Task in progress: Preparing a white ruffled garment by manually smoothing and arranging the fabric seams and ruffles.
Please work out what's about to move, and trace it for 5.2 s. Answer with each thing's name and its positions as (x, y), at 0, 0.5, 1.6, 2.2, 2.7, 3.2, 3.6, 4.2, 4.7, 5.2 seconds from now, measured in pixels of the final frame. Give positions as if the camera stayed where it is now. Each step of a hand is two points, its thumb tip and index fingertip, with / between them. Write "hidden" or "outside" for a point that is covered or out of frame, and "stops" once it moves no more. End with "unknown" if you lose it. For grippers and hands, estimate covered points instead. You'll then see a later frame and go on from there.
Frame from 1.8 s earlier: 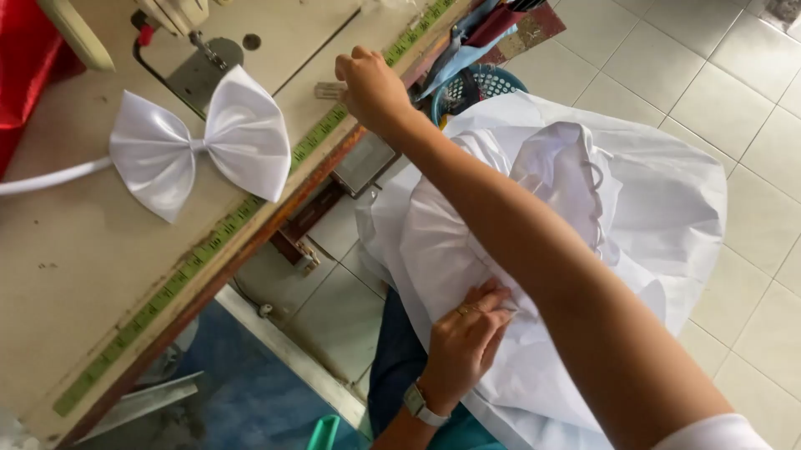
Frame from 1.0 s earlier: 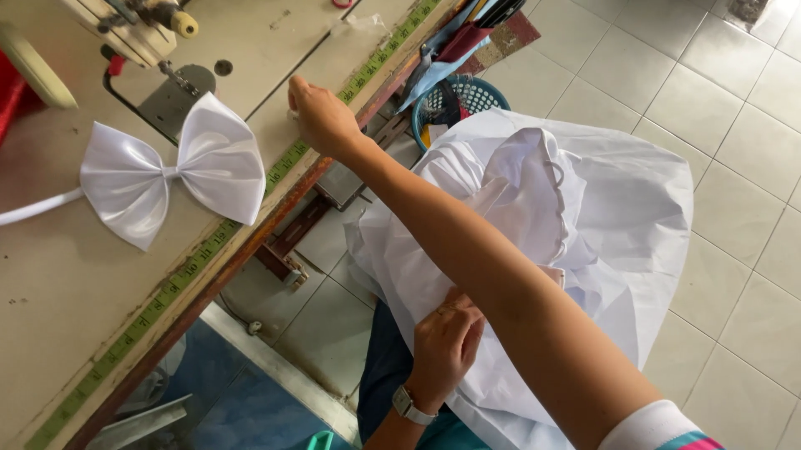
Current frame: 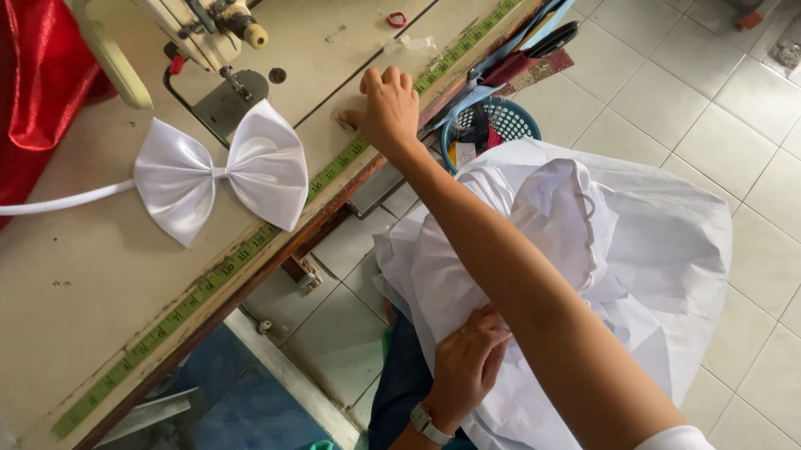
white ruffled dress: (554, 275) (551, 261) (602, 314) (612, 310) (609, 309) (614, 312) (616, 312) (618, 312) stops
small metal razor blade: (347, 121) (330, 103) (619, 356) (614, 363) (610, 357) (609, 361) (598, 357) (588, 356) (582, 356) (594, 368)
left hand: (508, 339)/(507, 338) (509, 328)/(503, 325) (577, 360)/(572, 359) (590, 358)/(583, 354) (599, 359)/(595, 358) (592, 360)/(590, 360) (587, 367)/(580, 365) (575, 369)/(571, 368) (572, 377)/(568, 373) (575, 378)/(570, 377)
right hand: (344, 113)/(366, 90) (328, 114)/(331, 94) (607, 368)/(615, 363) (614, 371)/(614, 387) (612, 361)/(609, 367) (606, 362)/(602, 372) (595, 364)/(598, 372) (586, 363)/(586, 368) (579, 362)/(579, 364) (595, 373)/(592, 383)

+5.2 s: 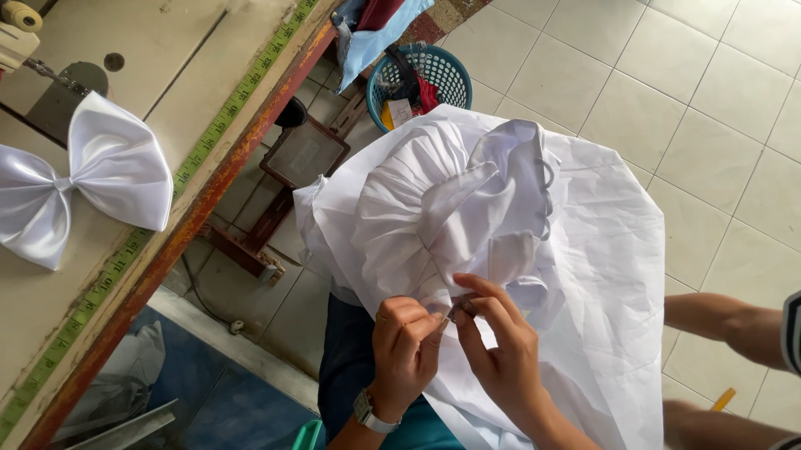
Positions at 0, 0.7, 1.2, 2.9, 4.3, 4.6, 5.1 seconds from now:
white ruffled dress: (483, 247) (481, 252) (477, 248) (446, 294) (430, 249) (424, 243) (423, 238)
small metal razor blade: (461, 306) (461, 297) (461, 297) (476, 318) (525, 314) (532, 297) (518, 317)
left hand: (444, 320)/(439, 320) (433, 334)/(430, 334) (434, 338)/(428, 339) (388, 169)/(392, 108) (456, 293)/(452, 268) (526, 352)/(520, 318) (512, 344)/(497, 349)
right hand: (462, 312)/(462, 322) (461, 302)/(462, 310) (457, 302)/(457, 305) (474, 341)/(483, 323) (518, 323)/(526, 325) (528, 306)/(529, 313) (522, 319)/(521, 327)

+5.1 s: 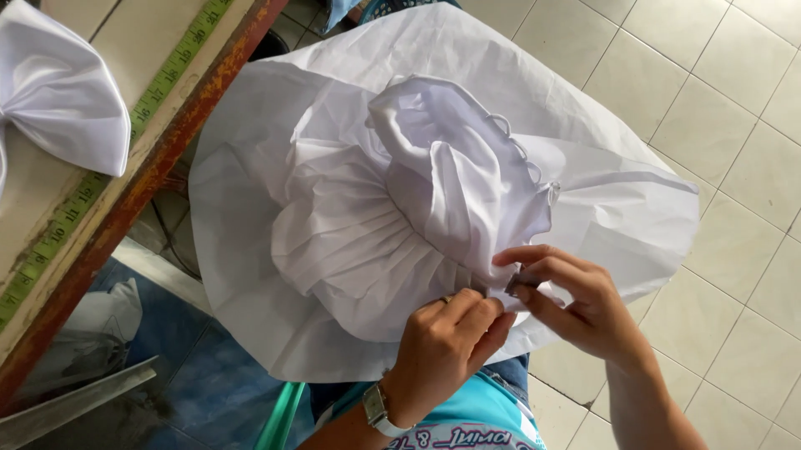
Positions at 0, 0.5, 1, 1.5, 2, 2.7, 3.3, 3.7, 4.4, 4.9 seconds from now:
white ruffled dress: (419, 198) (412, 194) (410, 196) (411, 196) (413, 197) (410, 199) (407, 201) (407, 205) (404, 207) (400, 205)
small metal razor blade: (518, 285) (496, 292) (488, 297) (482, 298) (495, 296) (484, 298) (474, 301) (466, 309) (473, 301) (474, 299)
left hand: (512, 314)/(495, 319) (497, 325)/(496, 318) (495, 333)/(488, 329) (493, 336)/(486, 336) (478, 343)/(478, 336) (485, 343)/(489, 337) (479, 343)/(480, 344) (470, 350)/(470, 353) (469, 349)/(452, 348) (468, 347)/(449, 354)
right hand: (523, 288)/(521, 296) (497, 300)/(495, 301) (490, 305)/(493, 307) (483, 308)/(485, 312) (495, 306)/(492, 308) (487, 305)/(486, 307) (477, 309)/(477, 316) (466, 317)/(469, 326) (474, 312)/(482, 322) (483, 307)/(476, 306)

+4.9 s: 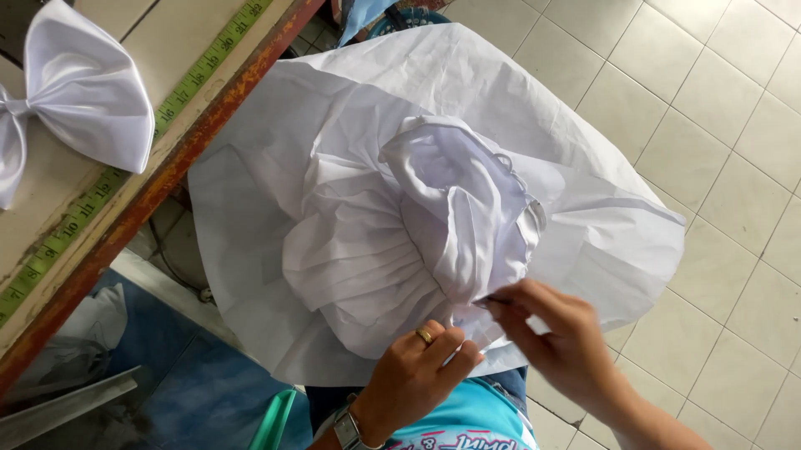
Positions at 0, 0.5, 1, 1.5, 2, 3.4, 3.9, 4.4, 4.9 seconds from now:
white ruffled dress: (419, 210) (413, 206) (411, 205) (417, 207) (418, 201) (412, 189) stops
small metal razor blade: (489, 301) (461, 311) (450, 319) (467, 367) (491, 284) (458, 256) (448, 267) (438, 278) (451, 276)
left hand: (481, 349)/(463, 356) (477, 360)/(475, 361) (479, 373)/(462, 367) (460, 321)/(419, 333) (445, 285)/(442, 294) (448, 269)/(438, 284) (437, 284)/(425, 296) (428, 295)/(421, 307) (433, 292)/(418, 312)
right hand: (498, 309)/(491, 308) (468, 318)/(492, 341) (456, 328)/(470, 341) (477, 373)/(476, 369) (495, 287)/(485, 286) (457, 268)/(463, 272) (451, 279)/(453, 283) (436, 288)/(439, 292) (456, 284)/(438, 259)

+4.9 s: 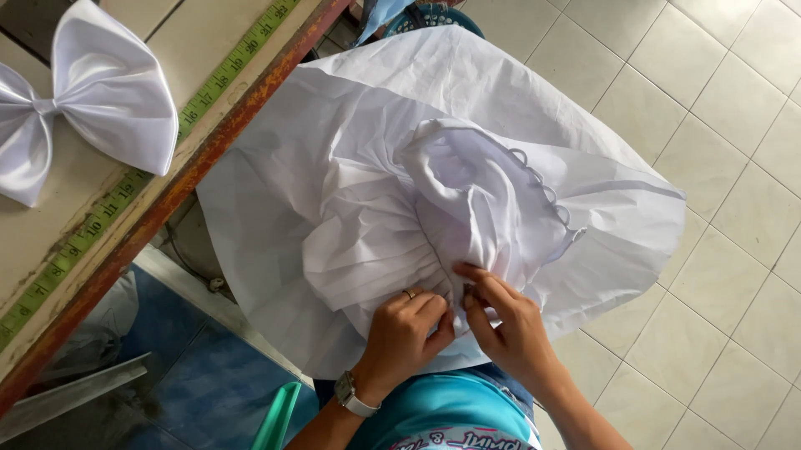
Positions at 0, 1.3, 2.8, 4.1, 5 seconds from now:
white ruffled dress: (428, 206) (432, 210) (425, 208) (418, 215) (450, 210)
small metal razor blade: (469, 291) (476, 294) (454, 283) (450, 255) (580, 277)
left hand: (450, 307)/(435, 326) (462, 299)/(443, 296) (436, 299)/(432, 307) (438, 310)/(434, 315) (447, 153)/(447, 120)
right hand: (474, 300)/(457, 274) (477, 303)/(472, 304) (455, 289)/(461, 303) (457, 258)/(445, 241) (587, 275)/(582, 287)

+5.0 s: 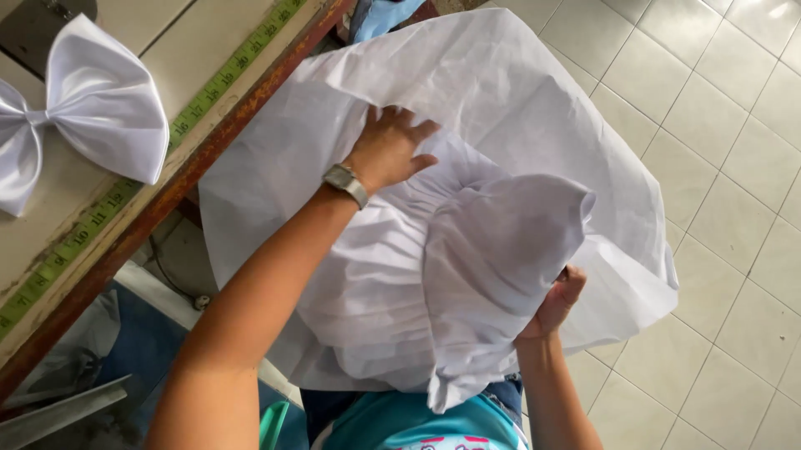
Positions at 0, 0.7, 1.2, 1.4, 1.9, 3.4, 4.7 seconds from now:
white ruffled dress: (438, 212) (434, 273) (424, 241) (424, 224) (428, 231) (437, 226) (438, 231)
small metal razor blade: (563, 274) (618, 256) (671, 238) (646, 225) (637, 243) (647, 302) (499, 320)
left hand: (434, 159)/(433, 128) (400, 137)/(400, 125) (436, 159)/(435, 129) (506, 289)/(497, 278) (451, 318)/(449, 319) (484, 321)/(475, 327) (481, 346)/(474, 351)
right hand: (569, 271)/(565, 283) (682, 264)/(668, 273) (677, 238)/(669, 250) (651, 225)/(647, 234) (640, 243)/(636, 261) (662, 309)/(656, 322) (498, 322)/(501, 338)

